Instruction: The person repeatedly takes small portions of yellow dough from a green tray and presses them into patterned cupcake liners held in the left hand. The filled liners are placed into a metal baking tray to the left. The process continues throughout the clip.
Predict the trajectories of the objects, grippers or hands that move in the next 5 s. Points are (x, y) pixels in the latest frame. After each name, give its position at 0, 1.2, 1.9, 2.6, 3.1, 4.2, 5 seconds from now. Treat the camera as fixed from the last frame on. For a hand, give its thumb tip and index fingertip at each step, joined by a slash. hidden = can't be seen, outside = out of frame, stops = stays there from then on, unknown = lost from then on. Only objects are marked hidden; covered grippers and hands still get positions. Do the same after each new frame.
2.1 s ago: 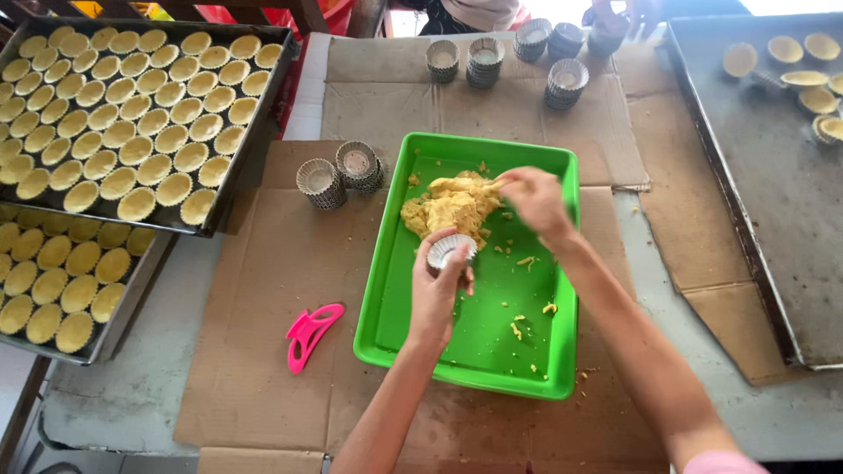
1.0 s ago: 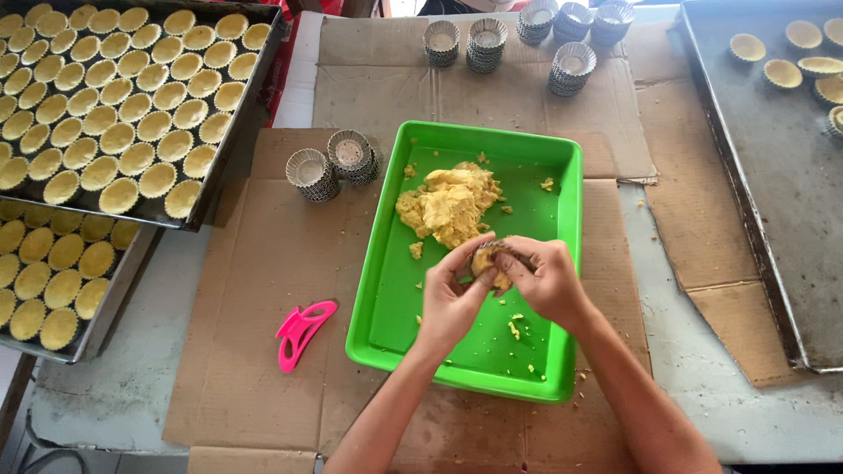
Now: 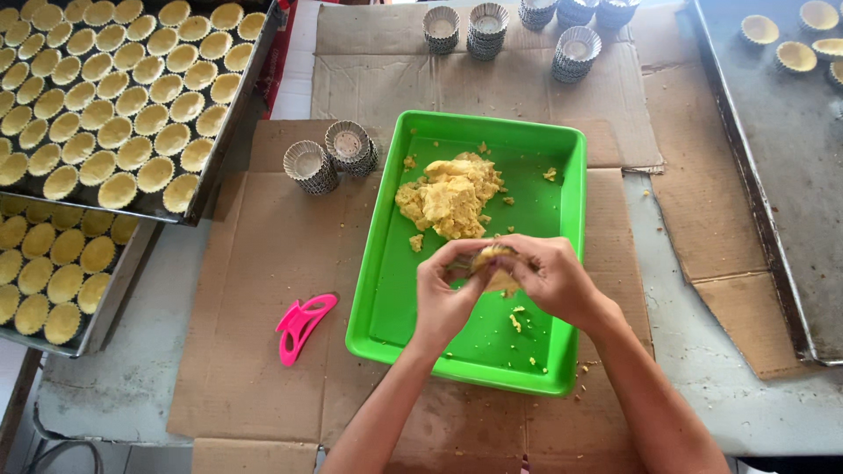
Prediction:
fluted metal tart mold: (494, 265) (485, 262) (494, 258) (501, 280) (463, 259) hidden hidden
left hand: (504, 266)/(494, 242) (504, 265)/(484, 241) (504, 264)/(479, 239) (521, 286)/(505, 243) (462, 252)/(460, 231) (455, 242)/(462, 229) (468, 246)/(462, 222)
right hand: (493, 256)/(487, 246) (506, 251)/(515, 263) (507, 252)/(534, 270) (531, 210)/(519, 231) (508, 234)/(490, 241) (668, 162)/(664, 163) (534, 163)/(528, 151)

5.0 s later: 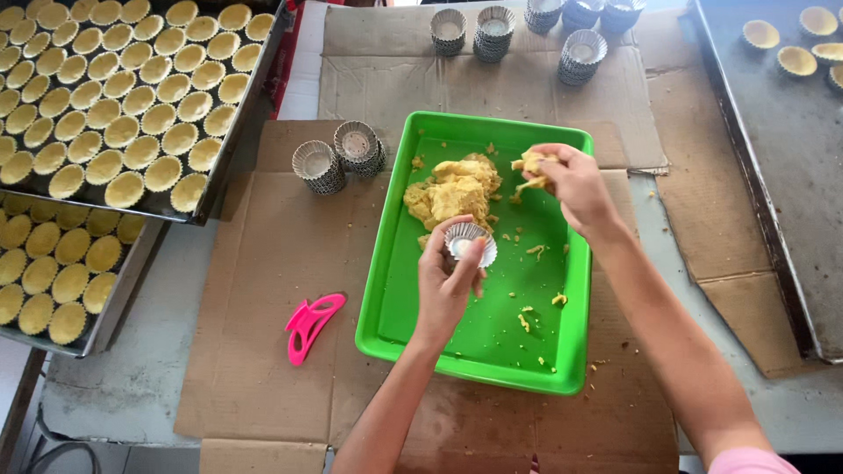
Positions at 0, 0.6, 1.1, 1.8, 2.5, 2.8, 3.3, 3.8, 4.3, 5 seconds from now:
fluted metal tart mold: (469, 245) (483, 255) (512, 257) (508, 269) (510, 268) (512, 268) (511, 267) (506, 270) (509, 274) (511, 276)
left hand: (478, 245)/(472, 221) (475, 241)/(487, 228) (507, 263)/(505, 228) (513, 271)/(507, 247) (513, 267)/(502, 250) (511, 272)/(503, 251) (531, 282)/(513, 242) (513, 273)/(497, 247) (521, 276)/(514, 246) (514, 285)/(493, 226)
right hand: (539, 164)/(533, 152) (496, 259)/(473, 213) (514, 241)/(514, 262) (505, 270)/(494, 255) (503, 269)/(496, 254) (502, 271)/(494, 250) (520, 256)/(528, 269) (501, 271)/(498, 241) (514, 259)/(521, 273) (496, 265)/(509, 255)

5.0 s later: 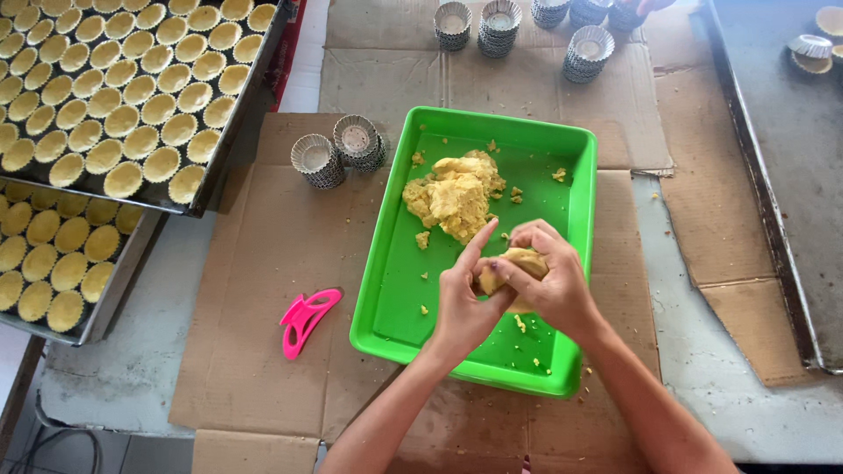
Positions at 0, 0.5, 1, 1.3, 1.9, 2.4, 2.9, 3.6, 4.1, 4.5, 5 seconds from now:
fluted metal tart mold: (511, 275) (507, 276) (475, 256) (480, 259) (477, 247) (485, 249) (500, 267) hidden hidden hidden hidden
fluted metal tart mold: (311, 154) (311, 154) (311, 154) (311, 154) (311, 154) (311, 154) (311, 154) (311, 154) (300, 144) (437, 217) (490, 245)
left hand: (513, 285)/(494, 224) (516, 278)/(493, 275) (474, 251)/(465, 226) (470, 255)/(473, 230) (473, 267)/(468, 218) (478, 260)/(470, 208) (479, 257)/(493, 219) (349, 188)/(317, 161) (328, 158)/(281, 135) (471, 227)/(443, 204) (471, 233)/(484, 220)
right hand: (496, 263)/(510, 254) (516, 239)/(508, 270) (504, 255)/(499, 225) (532, 229)/(515, 232) (533, 229)/(516, 235) (537, 231)/(526, 206) (524, 251)/(520, 270) (500, 183)/(486, 174) (471, 187)/(453, 175) (509, 190)/(526, 164) (493, 252)/(484, 192)

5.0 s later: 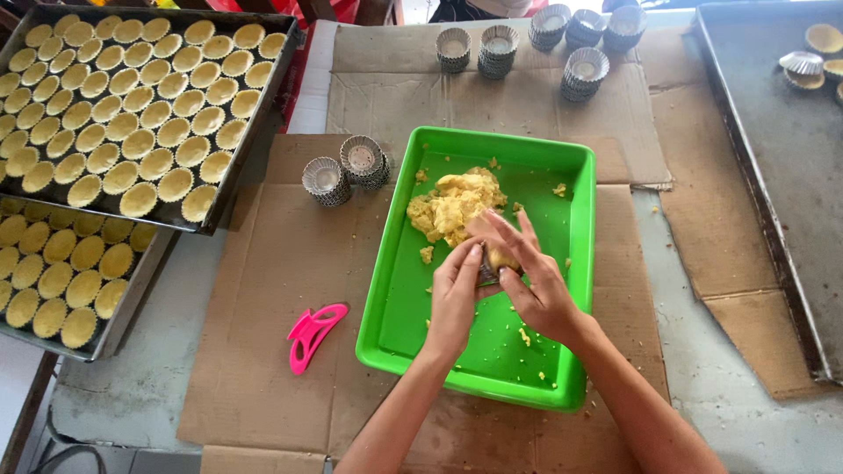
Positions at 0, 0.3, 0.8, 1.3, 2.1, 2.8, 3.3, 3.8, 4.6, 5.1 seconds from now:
fluted metal tart mold: (495, 261) (502, 267) (510, 265) (506, 265) (505, 271) (507, 276) (504, 273) (515, 296) (472, 264) (497, 272)
left hand: (476, 250)/(489, 236) (512, 272)/(500, 240) (513, 275)/(503, 242) (511, 273)/(488, 247) (515, 274)/(503, 251) (518, 274)/(504, 250) (513, 279)/(488, 231) (527, 296)/(504, 235) (462, 258)/(464, 239) (531, 291)/(496, 248)
right hand: (498, 268)/(488, 210) (504, 266)/(489, 248) (513, 260)/(502, 250) (516, 260)/(510, 259) (504, 265)/(500, 257) (507, 262)/(500, 253) (513, 268)/(510, 264) (516, 247)/(506, 239) (481, 272)/(485, 249) (517, 244)/(505, 251)

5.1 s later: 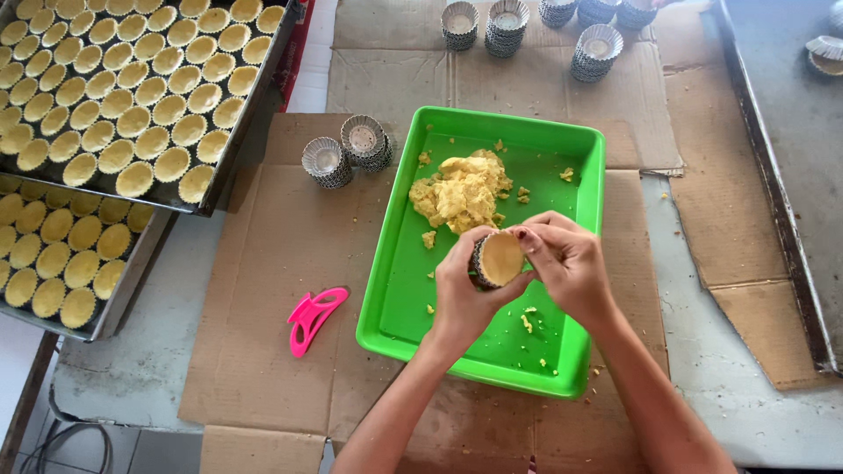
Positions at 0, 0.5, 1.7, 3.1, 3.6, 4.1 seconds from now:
fluted metal tart mold: (499, 258) (835, 139) hidden hidden hidden hidden
fluted metal tart mold: hidden (459, 245) (489, 250) (521, 266) stops
left hand: (534, 278)/(499, 233) (480, 245)/(464, 223) (490, 244)/(491, 222) (520, 267)/(517, 245) (523, 269)/(511, 238) (519, 270)/(516, 249)
right hand: (520, 229)/(508, 237) (722, 163)/(724, 167) (497, 253)/(484, 205) (513, 265)/(507, 258) (529, 258)/(538, 261) (508, 262)/(507, 262)

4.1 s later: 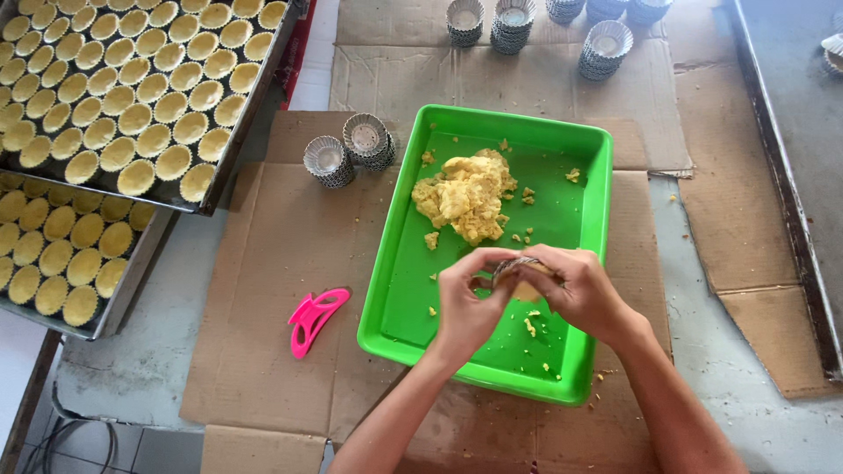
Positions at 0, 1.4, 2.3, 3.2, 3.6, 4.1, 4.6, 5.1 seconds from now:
fluted metal tart mold: (524, 276) (525, 295) (488, 285) (541, 283) (559, 252) hidden hidden hidden
fluted metal tart mold: hidden hidden hidden (505, 289) (483, 268) (432, 243) (439, 244) (501, 267)
left hand: (524, 274)/(521, 254) (530, 296)/(525, 236) (451, 254)/(483, 245) (551, 326)/(525, 261) (526, 288)/(499, 246) (439, 236)/(440, 219) (445, 238)/(444, 223) (495, 255)/(501, 242)
right hand: (512, 266)/(511, 266) (524, 252)/(518, 242) (529, 255)/(516, 255) (530, 284)/(514, 249) (584, 232)/(569, 249) (489, 206)/(506, 174) (510, 218)/(504, 198) (528, 226)/(529, 205)

